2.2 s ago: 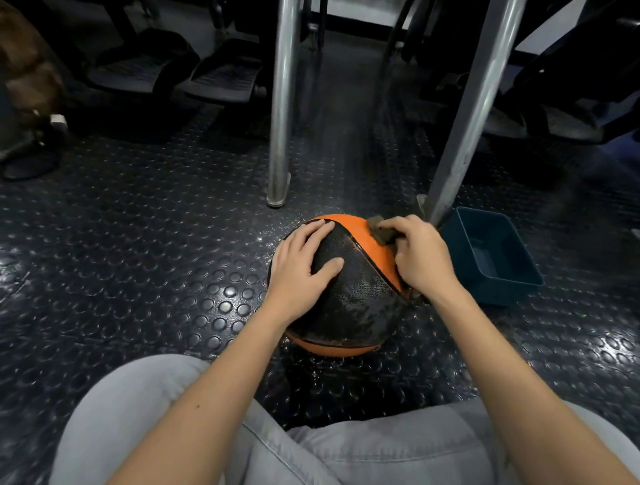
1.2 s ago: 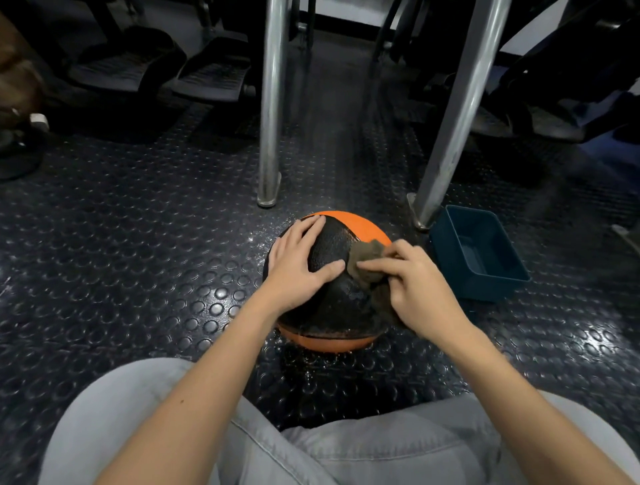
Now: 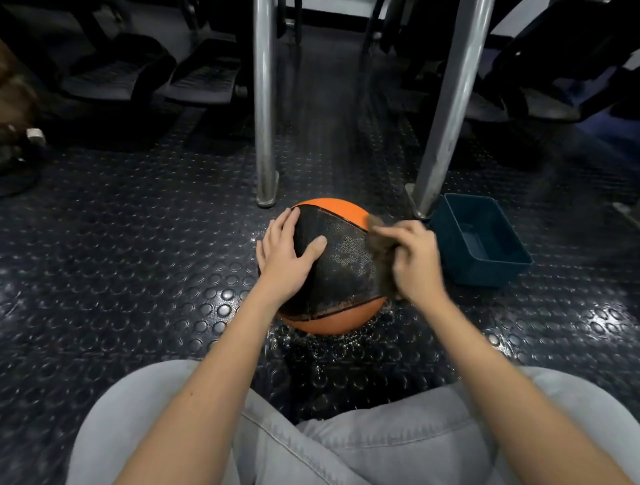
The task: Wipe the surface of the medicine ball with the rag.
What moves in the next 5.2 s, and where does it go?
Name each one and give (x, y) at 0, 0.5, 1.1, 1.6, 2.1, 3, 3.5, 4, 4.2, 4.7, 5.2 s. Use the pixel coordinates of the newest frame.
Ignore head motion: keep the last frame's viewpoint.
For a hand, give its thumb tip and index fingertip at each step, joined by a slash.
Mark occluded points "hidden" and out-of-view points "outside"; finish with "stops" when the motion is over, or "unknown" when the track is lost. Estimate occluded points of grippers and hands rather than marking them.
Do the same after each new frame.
dark olive rag: (383, 252) (405, 243) (375, 249) (403, 247) (357, 254) (377, 249) (386, 233) (377, 253) (378, 250) (386, 238) (380, 249)
left hand: (322, 237)/(299, 204) (331, 238)/(305, 205) (328, 238)/(300, 208) (327, 234)/(305, 204) (360, 283)/(349, 216) (362, 274)/(348, 212) stops
right hand: (408, 249)/(377, 233) (434, 243)/(408, 225) (393, 248)/(371, 243) (423, 239)/(400, 234) (370, 262)/(354, 257) (386, 233)/(371, 224) (389, 218)/(378, 210) (379, 252)/(366, 247) (384, 234)/(372, 224) (395, 224)/(384, 216) (382, 247)/(371, 238)

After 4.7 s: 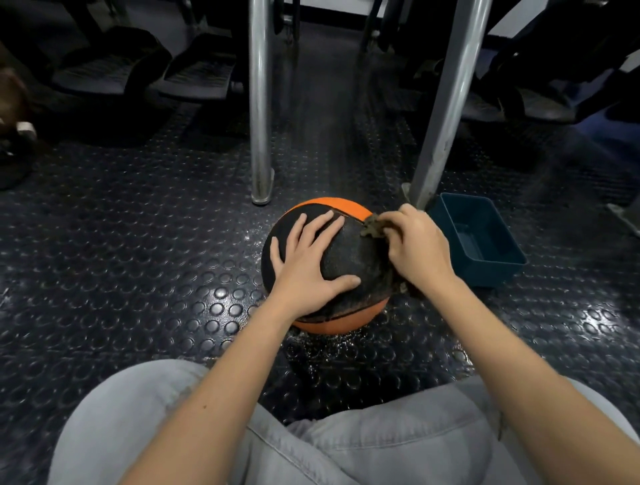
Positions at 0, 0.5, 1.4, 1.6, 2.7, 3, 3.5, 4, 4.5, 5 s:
orange and black medicine ball: (329, 266) (327, 266) (327, 266) (326, 266) (310, 262) (311, 264) (310, 265) (306, 263) stops
dark olive rag: (381, 237) (374, 248) (383, 254) (406, 245) (350, 285) (377, 264) (348, 281) (348, 269) (372, 259) (368, 251)
left hand: (360, 275)/(345, 213) (359, 276)/(342, 214) (359, 280)/(341, 216) (356, 272)/(334, 213) (350, 288)/(316, 212) (350, 290)/(320, 213) (344, 291)/(315, 216) (342, 291)/(313, 214) (345, 287)/(318, 212) (318, 261)/(299, 211)
right hand: (390, 223)/(379, 215) (377, 246)/(365, 238) (391, 234)/(376, 224) (416, 222)/(404, 212) (340, 260)/(328, 250) (375, 234)/(369, 222) (345, 255)/(335, 243) (344, 255)/(331, 248) (384, 243)/(365, 234) (383, 252)/(365, 234)

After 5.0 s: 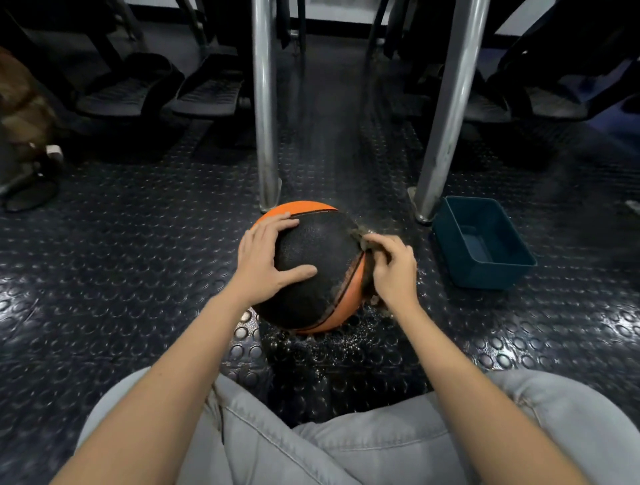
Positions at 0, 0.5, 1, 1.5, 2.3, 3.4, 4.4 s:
orange and black medicine ball: (306, 267) (293, 267) (284, 273) (287, 276) (286, 273) (283, 269) (280, 259)
dark olive rag: (369, 256) (312, 251) (309, 252) (327, 257) (332, 263) (342, 251) (338, 269)
left hand: (317, 267)/(299, 219) (325, 279)/(321, 213) (311, 298)/(306, 223) (314, 307)/(310, 227) (317, 294)/(302, 219) (312, 288)/(297, 216) (287, 241)/(278, 202)
right hand: (384, 256)/(365, 239) (334, 250)/(310, 250) (333, 251)/(308, 247) (351, 258)/(326, 252) (348, 265)/(324, 252) (355, 259)/(334, 244) (353, 271)/(339, 255)

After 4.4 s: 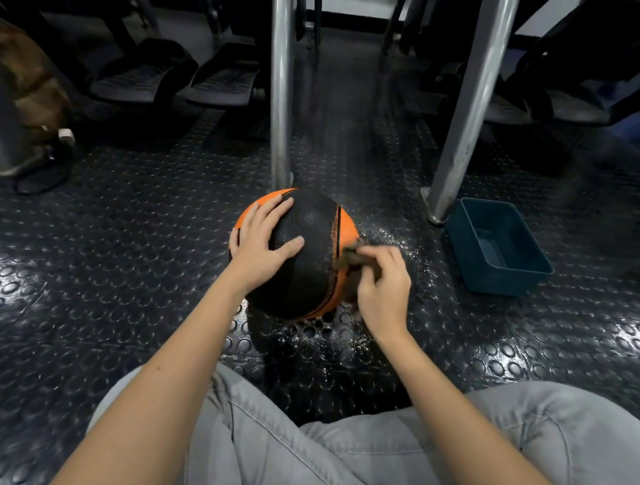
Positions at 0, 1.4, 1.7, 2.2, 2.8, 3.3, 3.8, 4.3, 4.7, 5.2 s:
dark olive rag: (353, 267) (344, 320) (350, 252) (359, 281) (316, 294) (346, 290) (350, 294) (362, 251) (363, 249) (319, 263)
left hand: (303, 236)/(295, 196) (316, 241)/(307, 197) (313, 236)/(297, 197) (315, 234)/(303, 195) (315, 234)/(302, 197) (323, 240)/(311, 201) (323, 233)/(309, 195) (308, 220)/(293, 188) (316, 223)/(301, 188) (310, 222)/(294, 189)
right hand: (368, 270)/(355, 253) (359, 326)/(342, 305) (371, 253)/(361, 232) (376, 283)/(369, 260) (336, 280)/(324, 263) (361, 286)/(350, 269) (368, 292)/(358, 277) (384, 246)/(382, 231) (381, 242)/(384, 219) (343, 260)/(325, 239)

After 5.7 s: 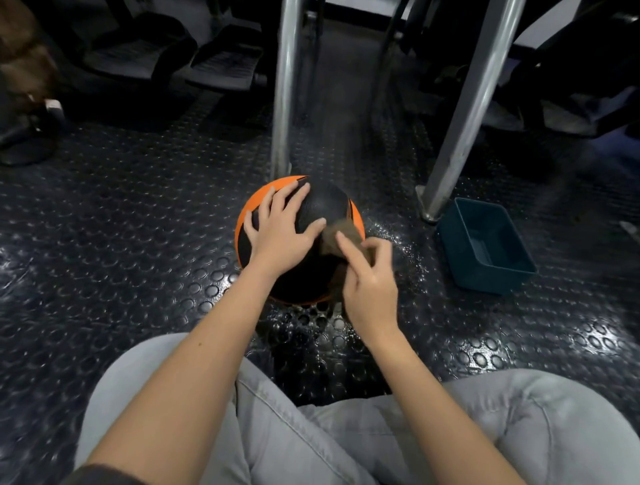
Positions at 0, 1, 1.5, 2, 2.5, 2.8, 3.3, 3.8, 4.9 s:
orange and black medicine ball: (300, 240) (296, 239) (303, 246) (304, 244) (299, 254) (308, 264) (331, 277) (325, 288) (328, 286)
dark olive rag: (339, 250) (324, 241) (340, 248) (327, 266) (325, 288) (373, 250) (383, 265) (380, 286) (395, 277)
left hand: (321, 214)/(307, 179) (310, 214)/(299, 178) (312, 215)/(316, 192) (310, 216)/(314, 193) (274, 195)/(260, 187) (302, 220)/(284, 203) (344, 251)/(326, 221) (321, 234)/(311, 224) (329, 236)/(323, 232)
right hand: (355, 258)/(340, 235) (343, 256)/(332, 228) (357, 255)/(342, 235) (346, 266)/(332, 249) (342, 283)/(320, 267) (379, 230)/(362, 215) (389, 243)/(374, 233) (387, 270)/(373, 255) (391, 243)/(375, 231)

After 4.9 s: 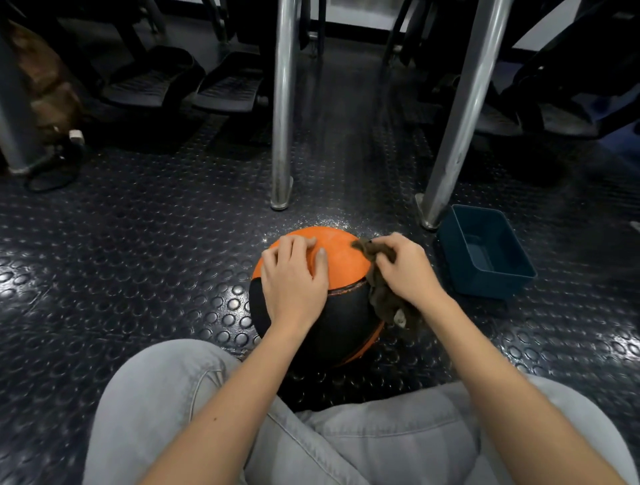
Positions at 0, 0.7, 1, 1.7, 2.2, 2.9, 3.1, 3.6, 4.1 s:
orange and black medicine ball: (319, 295) (316, 297) (318, 297) (319, 296) (323, 295) (324, 300) (326, 298) (331, 301) (333, 304)
dark olive rag: (385, 285) (348, 298) (377, 274) (387, 286) (366, 244) (359, 273) (392, 267) (399, 281) (369, 282)
left hand: (319, 248)/(314, 244) (315, 248)/(309, 245) (317, 250)/(312, 246) (303, 246)/(313, 234) (321, 249)/(326, 237) (323, 256)/(330, 242) (327, 257)/(331, 243) (328, 241)/(333, 235) (325, 246)/(324, 234)
right hand: (380, 252)/(365, 241) (347, 289)/(325, 278) (375, 251)/(359, 240) (383, 252)/(369, 238) (379, 242)/(357, 238) (377, 264)/(351, 269) (394, 249)/(373, 241) (394, 254)/(374, 244) (360, 254)/(338, 248)

